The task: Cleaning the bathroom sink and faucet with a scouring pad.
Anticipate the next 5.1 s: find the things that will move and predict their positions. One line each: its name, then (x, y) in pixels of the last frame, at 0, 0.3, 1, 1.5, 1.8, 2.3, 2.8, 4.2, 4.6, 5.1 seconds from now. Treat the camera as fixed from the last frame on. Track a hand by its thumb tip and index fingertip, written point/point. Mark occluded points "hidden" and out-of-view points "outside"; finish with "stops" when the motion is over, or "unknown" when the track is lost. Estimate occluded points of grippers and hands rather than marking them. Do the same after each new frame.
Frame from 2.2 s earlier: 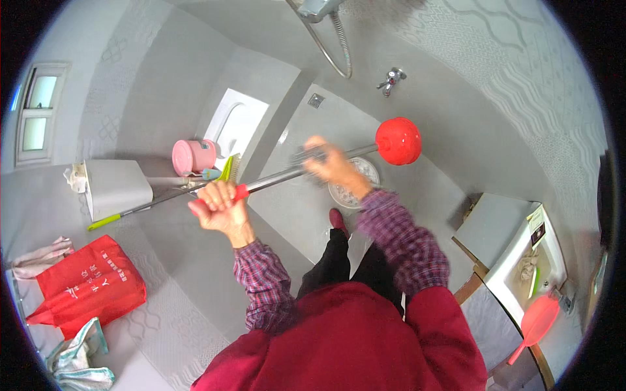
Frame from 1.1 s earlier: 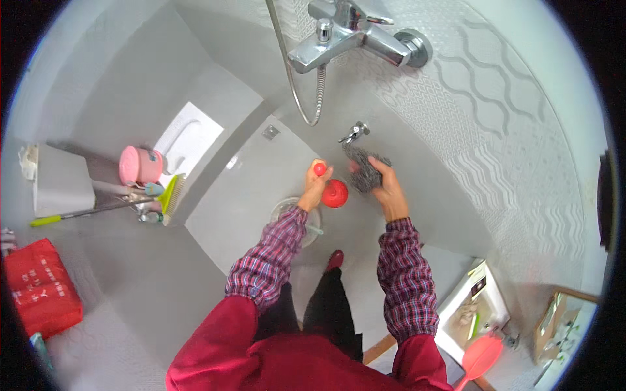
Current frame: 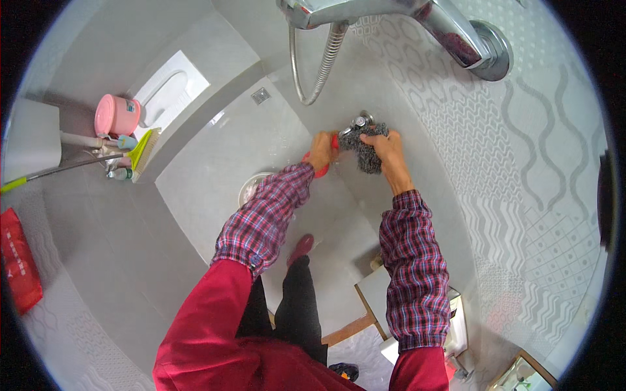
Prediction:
red plunger with metal handle: (323, 156) (324, 155) (296, 159) (221, 189) (197, 229) (204, 204) (198, 208) (192, 146) (180, 114) (159, 118)
steel wool scouring pad: (364, 147) (365, 145) (346, 147) (266, 213) (234, 206) (186, 223) (202, 198) (339, 241) (320, 251) (268, 235)
left hand: (342, 147)/(339, 136) (344, 152)/(340, 141) (292, 154)/(287, 150) (189, 218)/(182, 216) (162, 265)/(157, 265) (185, 243)/(178, 229) (176, 247)/(177, 239) (195, 151)/(200, 146) (189, 125)/(196, 121) (160, 123)/(162, 123)
right hand: (364, 135)/(365, 133) (363, 139)/(368, 132) (348, 145)/(356, 139) (267, 209)/(264, 203) (236, 196)/(231, 192) (186, 219)/(192, 210) (198, 192)/(204, 182) (337, 238)/(344, 233) (319, 248)/(326, 243) (265, 230)/(272, 233)

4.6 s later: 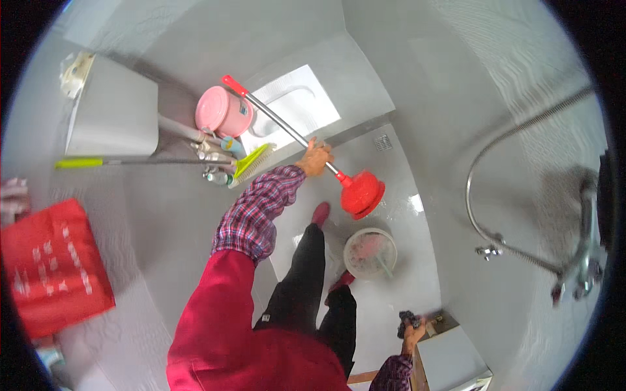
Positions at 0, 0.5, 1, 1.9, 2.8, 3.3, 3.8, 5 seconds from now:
red plunger with metal handle: (311, 149) (274, 134) (272, 131) (265, 126) (270, 131) stops
steel wool scouring pad: (407, 323) (373, 301) (374, 308) (372, 289) (418, 311) (413, 341) (389, 323) (267, 278)
left hand: (320, 166)/(328, 164) (276, 142)/(278, 143) (272, 136)/(273, 138) (259, 129)/(268, 123) (270, 229)/(272, 211) (274, 256)/(275, 240) (375, 294)/(384, 279) (252, 274)/(253, 273)
right hand: (407, 319)/(414, 317) (371, 295)/(377, 301) (371, 310)/(376, 307) (372, 289)/(377, 285) (421, 304)/(428, 305) (423, 344)/(421, 337) (386, 326)/(399, 320) (441, 352)/(438, 342)

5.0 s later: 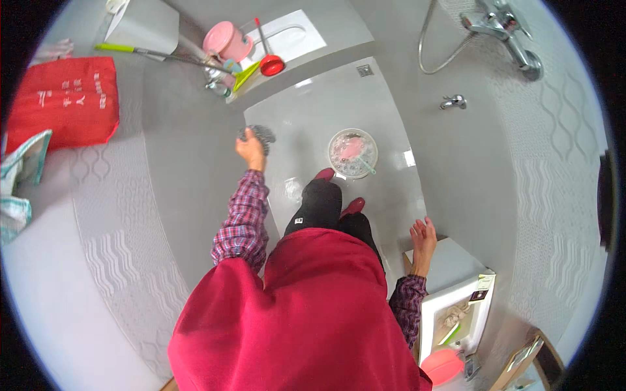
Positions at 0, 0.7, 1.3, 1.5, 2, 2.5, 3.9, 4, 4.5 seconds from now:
steel wool scouring pad: (259, 138) (264, 149) (364, 149) (404, 169) (429, 237) (452, 302) (450, 321) (447, 323) (447, 332)
left hand: (247, 130)/(247, 134) (249, 145)/(257, 144) (359, 138)/(363, 141) (404, 160)/(405, 164) (428, 237)/(436, 231) (441, 294)/(457, 303) (418, 373)/(417, 368) (412, 374)/(410, 368) (428, 377)/(423, 376)
right hand: (430, 221)/(425, 216) (423, 238)/(422, 231) (423, 248)/(420, 240) (426, 242)/(428, 236) (426, 288)/(432, 287) (446, 307)/(453, 309) (441, 317)/(453, 324) (440, 318)/(452, 326) (443, 332)/(450, 337)

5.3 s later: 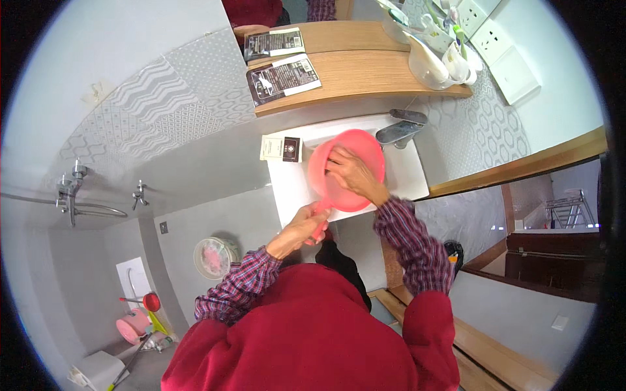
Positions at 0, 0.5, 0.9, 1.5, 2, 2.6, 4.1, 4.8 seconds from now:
steel wool scouring pad: (332, 166) (324, 162) (314, 176) (337, 175) (373, 144) (367, 155) (369, 158) (379, 163)
pink plastic water ladle: (346, 171) (343, 167) (322, 155) (329, 141) (327, 164) (329, 170) (329, 183) (331, 176)
left hand: (327, 209)/(329, 210) (328, 212)/(331, 212) (316, 205)/(316, 198) (319, 199)/(315, 185) (309, 213)/(304, 194) (309, 219)/(305, 196) (289, 222)/(297, 203) (275, 190)/(287, 173)
right hand: (338, 169)/(330, 159) (323, 170)/(316, 156) (318, 198)/(311, 183) (332, 168)/(330, 151) (368, 148)/(375, 139) (356, 164)/(363, 153) (360, 158)/(365, 150) (374, 158)/(374, 151)

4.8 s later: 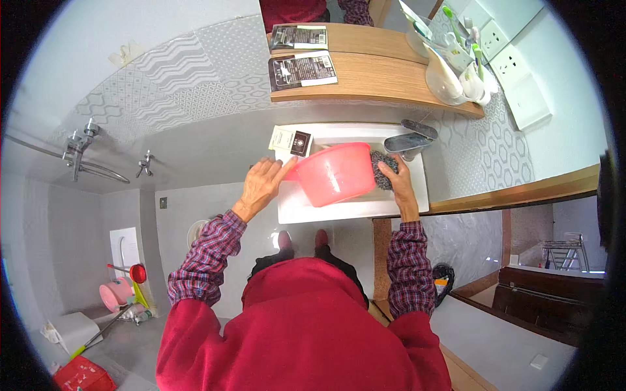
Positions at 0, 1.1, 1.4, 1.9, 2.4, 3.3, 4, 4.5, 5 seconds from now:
steel wool scouring pad: (383, 169) (365, 152) (370, 173) (365, 151) (360, 167) (408, 181) (414, 175) (416, 181) (416, 181)
pink plastic water ladle: (335, 174) (322, 171) (328, 152) (330, 171) (314, 171) (348, 165) (378, 157) (363, 168) (338, 170)
left hand: (278, 178)/(293, 163) (294, 208)/(293, 199) (308, 195)/(312, 199) (306, 206)/(303, 199) (292, 207)/(287, 199) (334, 190)/(330, 197) (395, 181)/(394, 174) (330, 195)/(335, 183) (320, 195)/(320, 194)
right hand: (379, 164)/(381, 157) (365, 153)/(370, 146) (362, 176)/(371, 170) (354, 163)/(364, 155) (349, 170)/(361, 165) (408, 132)/(419, 120) (412, 174)/(424, 164) (394, 161)/(392, 153) (370, 178)/(366, 174)

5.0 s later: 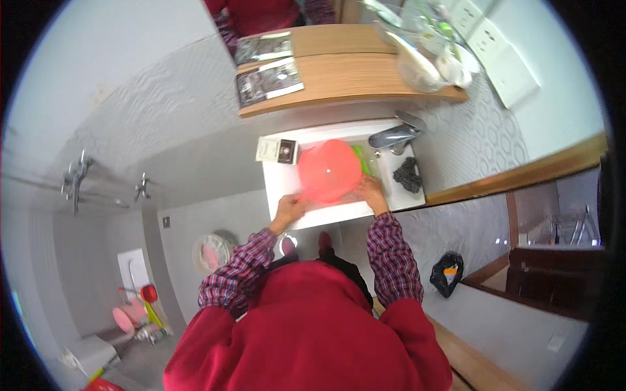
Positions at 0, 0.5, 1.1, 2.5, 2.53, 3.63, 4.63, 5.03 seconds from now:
pink plastic water ladle: (329, 173) (336, 167) (241, 175) (203, 197) (203, 198) (210, 200) (213, 201) (216, 196)
white and brown sachet: (277, 151) (277, 151) (277, 151) (276, 150) (276, 151) (276, 150) (296, 156) (299, 144)
green and white scrub brush: (362, 160) (356, 162) (350, 163) (349, 172) stops
beige cloth rag: (326, 168) (326, 168) (326, 168) (326, 168) (326, 168) (312, 184) hidden hidden
left hand: (313, 199)/(313, 198) (313, 207)/(313, 196) (243, 226)/(246, 221) (218, 240)/(224, 241) (218, 240)/(224, 241) (222, 242)/(226, 237) (226, 240)/(233, 240) (227, 236)/(235, 236)
right hand: (364, 176)/(360, 173) (380, 179)/(378, 178) (370, 173)/(371, 165) (294, 156)/(297, 156) (294, 157)/(296, 156) (333, 189)/(332, 187) (290, 152)/(293, 146) (296, 139)/(302, 137)

